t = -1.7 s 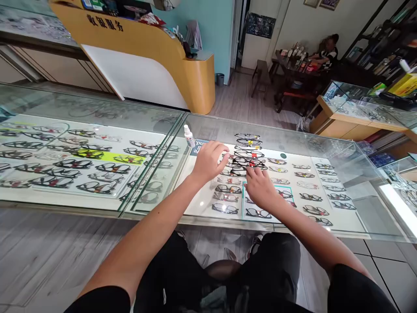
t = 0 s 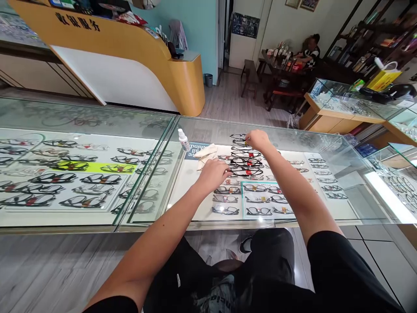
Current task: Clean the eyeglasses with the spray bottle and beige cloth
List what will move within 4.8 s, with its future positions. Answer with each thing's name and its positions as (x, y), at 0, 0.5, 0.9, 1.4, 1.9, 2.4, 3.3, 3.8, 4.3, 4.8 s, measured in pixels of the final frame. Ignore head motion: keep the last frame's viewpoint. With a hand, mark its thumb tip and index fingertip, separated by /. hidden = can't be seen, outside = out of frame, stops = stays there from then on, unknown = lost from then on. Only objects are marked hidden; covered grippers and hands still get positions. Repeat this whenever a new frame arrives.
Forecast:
black eyeglasses with yellow tag: (241, 142) (242, 141) (241, 137) (242, 142) (236, 146) (241, 149) (250, 153) (247, 148) (250, 146) (262, 137)
left hand: (232, 172)/(228, 174) (231, 174)/(228, 177) (231, 175)/(228, 177) (236, 148)/(237, 158) (242, 152)/(237, 157) (244, 154)/(237, 161) (225, 143)/(221, 145) (243, 154)/(240, 154) (239, 147)/(232, 148) (231, 144)/(229, 146)
right hand: (248, 140)/(246, 141) (249, 142)/(247, 142) (252, 137)/(250, 142) (248, 145)/(243, 144) (250, 146)/(247, 148) (245, 152)/(243, 154) (254, 155)/(255, 157) (251, 150)/(249, 153) (253, 147)/(252, 150) (265, 138)/(264, 140)

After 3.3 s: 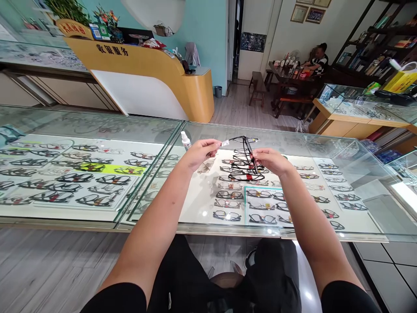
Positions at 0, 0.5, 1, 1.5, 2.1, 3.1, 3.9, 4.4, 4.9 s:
black eyeglasses with yellow tag: (248, 154) (245, 149) (247, 146) (261, 137) (284, 130) (244, 151) (248, 147) (248, 146) (258, 142)
small white spray bottle: (186, 141) (186, 141) (186, 141) (186, 141) (185, 141) (205, 148) (224, 158) (231, 160) (184, 135)
left hand: (223, 144)/(221, 146) (241, 155)/(239, 155) (236, 147)/(231, 150) (230, 145)/(229, 147) (196, 144)/(188, 137) (196, 125)/(213, 157) (233, 149)/(228, 163) (241, 158)/(231, 165) (193, 142)/(190, 137)
right hand: (252, 156)/(255, 158) (248, 150)/(248, 154) (250, 147)/(250, 151) (263, 138)/(263, 141) (282, 131)/(286, 134) (242, 153)/(247, 157) (247, 150)/(250, 154) (249, 147)/(251, 152) (258, 142)/(261, 147)

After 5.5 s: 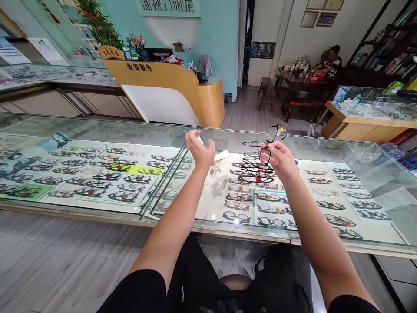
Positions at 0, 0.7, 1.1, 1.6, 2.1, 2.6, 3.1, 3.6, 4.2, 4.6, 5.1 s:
black eyeglasses with yellow tag: (269, 144) (268, 144) (268, 144) (265, 145) (258, 152) (258, 153) (256, 153) (250, 156) stops
beige cleaning cloth: (221, 159) (219, 159) (219, 156) (228, 145) (241, 146) (254, 142) (250, 145) (244, 148) (246, 150) (243, 153) (247, 149)
left hand: (209, 143)/(203, 133) (221, 161)/(220, 151) (220, 149)/(214, 153) (221, 138)/(221, 137) (240, 144)/(234, 146) (249, 138)/(249, 146) (245, 142)/(249, 142) (249, 147)/(247, 144) (253, 152)/(249, 152) (247, 144)/(245, 152) (252, 152)/(248, 152)
right hand: (268, 145)/(271, 148) (268, 145)/(271, 149) (268, 144)/(271, 149) (265, 146)/(266, 150) (258, 152)/(257, 158) (258, 152)/(256, 158) (256, 153)/(255, 158) (251, 157)/(249, 162) (249, 158)/(246, 162) stops

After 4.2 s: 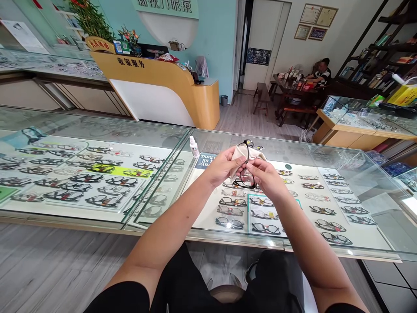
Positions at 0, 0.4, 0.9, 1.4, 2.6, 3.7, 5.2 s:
black eyeglasses with yellow tag: (245, 163) (243, 164) (244, 165) (246, 164) (246, 165) (243, 166) (257, 162)
beige cleaning cloth: (244, 157) (241, 160) (246, 155) (247, 156) (246, 158) (242, 163) (240, 143)
left hand: (250, 158)/(245, 158) (244, 149)/(241, 157) (249, 159)/(245, 157) (244, 155)/(246, 155) (244, 155)/(245, 159) (243, 149)/(240, 158) (246, 161)/(252, 150)
right hand: (246, 164)/(242, 168) (243, 167)/(243, 173) (245, 166)/(244, 170) (247, 165)/(245, 169) (246, 166)/(247, 169) (241, 170)/(239, 173) (259, 157)/(253, 163)

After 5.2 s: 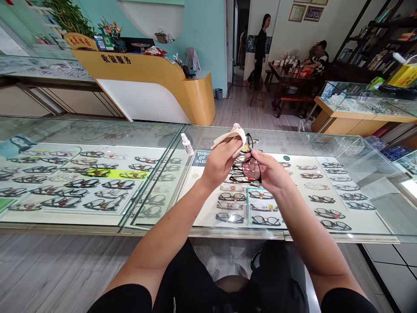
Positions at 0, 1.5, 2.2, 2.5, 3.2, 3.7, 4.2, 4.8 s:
black eyeglasses with yellow tag: (250, 156) (245, 155) (246, 154) (248, 152) (246, 151) (248, 149) (251, 148) (240, 164)
beige cleaning cloth: (231, 137) (252, 182) (255, 180) (254, 178) (254, 175) (250, 174) (238, 153) (239, 155)
left hand: (239, 155)/(245, 143) (255, 161)/(240, 170) (257, 167)/(249, 167) (259, 173)/(250, 169) (253, 161)/(252, 156) (251, 156)/(248, 164) (233, 141)/(238, 145) (238, 144)/(238, 153)
right hand: (251, 150)/(247, 157) (248, 154)/(243, 154) (250, 152)/(245, 154) (253, 150)/(248, 153) (250, 150)/(244, 151) (251, 148)/(247, 149) (254, 147)/(251, 151) (241, 160)/(237, 166)

